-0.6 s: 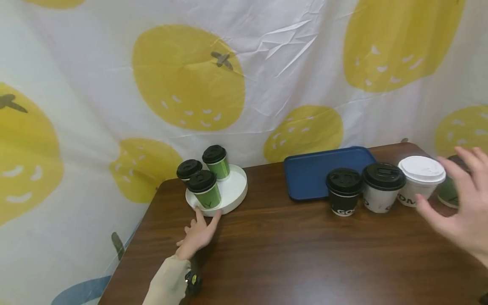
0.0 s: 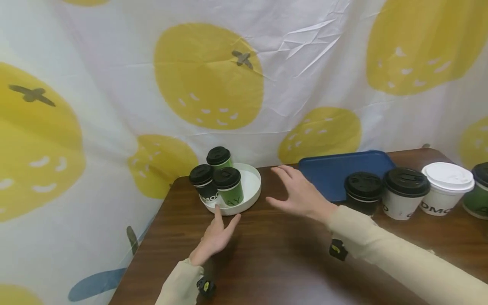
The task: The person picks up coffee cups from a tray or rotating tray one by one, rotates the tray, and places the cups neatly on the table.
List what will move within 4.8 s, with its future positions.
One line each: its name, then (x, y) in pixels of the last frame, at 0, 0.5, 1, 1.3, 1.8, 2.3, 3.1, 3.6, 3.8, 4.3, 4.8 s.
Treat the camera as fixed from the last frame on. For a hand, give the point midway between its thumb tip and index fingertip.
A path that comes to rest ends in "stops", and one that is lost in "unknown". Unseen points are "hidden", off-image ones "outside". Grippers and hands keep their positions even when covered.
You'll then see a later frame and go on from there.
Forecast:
green paper cup with black lid: (230, 186) (227, 186) (227, 187) (228, 185) (237, 179) (242, 184) (271, 195) (285, 202) (287, 204) (298, 209) (318, 214)
left hand: (225, 205) (202, 199) (206, 197) stops
right hand: (265, 182) (220, 177) (218, 178) (219, 175) (228, 171) (232, 176) (260, 184) (272, 191) (275, 193) (286, 198) (304, 201)

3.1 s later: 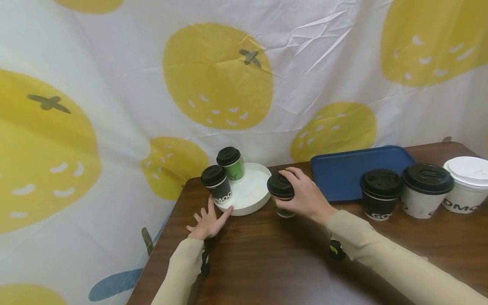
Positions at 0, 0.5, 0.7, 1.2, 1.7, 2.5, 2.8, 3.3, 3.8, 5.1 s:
green paper cup with black lid: (283, 195) (298, 202) (300, 204) (312, 208) (334, 214) (363, 223) (374, 225) (400, 227) (423, 228) outside
right hand: (271, 184) (284, 190) (287, 193) (298, 197) (318, 201) (343, 209) (353, 212) (376, 214) (396, 213) (466, 203)

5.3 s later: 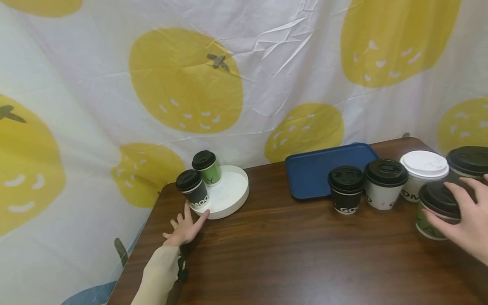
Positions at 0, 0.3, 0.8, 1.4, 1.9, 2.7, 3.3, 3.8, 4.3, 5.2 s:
green paper cup with black lid: (438, 210) (443, 210) (449, 210) (439, 212) stops
black paper cup with black lid: (193, 188) (193, 188) (193, 188) (193, 188) (195, 192) (211, 192) (216, 189) stops
green paper cup with black lid: (207, 167) (207, 167) (207, 167) (207, 167) (201, 169) (190, 183) (196, 188) stops
left hand: (197, 202) (197, 202) (198, 202) (197, 201) (200, 205) (218, 210) (197, 206) (198, 202) stops
right hand: (419, 194) (422, 194) (427, 194) (379, 207) (311, 212) (241, 205) (215, 183) (207, 183) stops

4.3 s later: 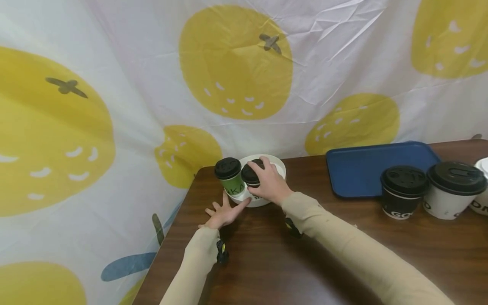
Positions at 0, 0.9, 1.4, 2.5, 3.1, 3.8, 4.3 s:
black paper cup with black lid: (255, 179) (255, 179) (255, 178) (285, 181) (316, 195) (331, 203) (337, 205)
right hand: (244, 173) (245, 174) (245, 173) (271, 175) (299, 186) (313, 193) (318, 196)

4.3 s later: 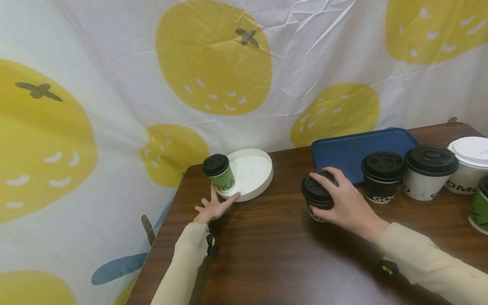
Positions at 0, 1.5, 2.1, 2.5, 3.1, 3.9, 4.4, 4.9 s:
black paper cup with black lid: (319, 197) (345, 203) (361, 206) (373, 206) (400, 207) (437, 205) (443, 206) (445, 207)
right hand: (302, 188) (326, 194) (340, 196) (353, 196) (379, 193) (413, 189) (421, 189) (423, 189)

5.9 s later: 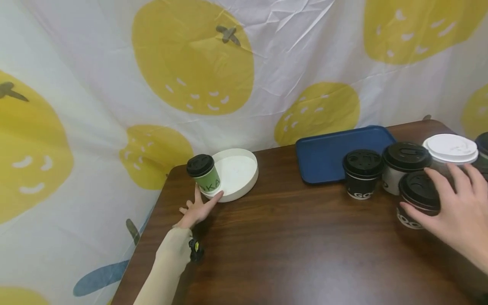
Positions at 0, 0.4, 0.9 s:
left hand: (207, 184) (208, 185) (214, 193)
right hand: (401, 184) (354, 183) (265, 180)

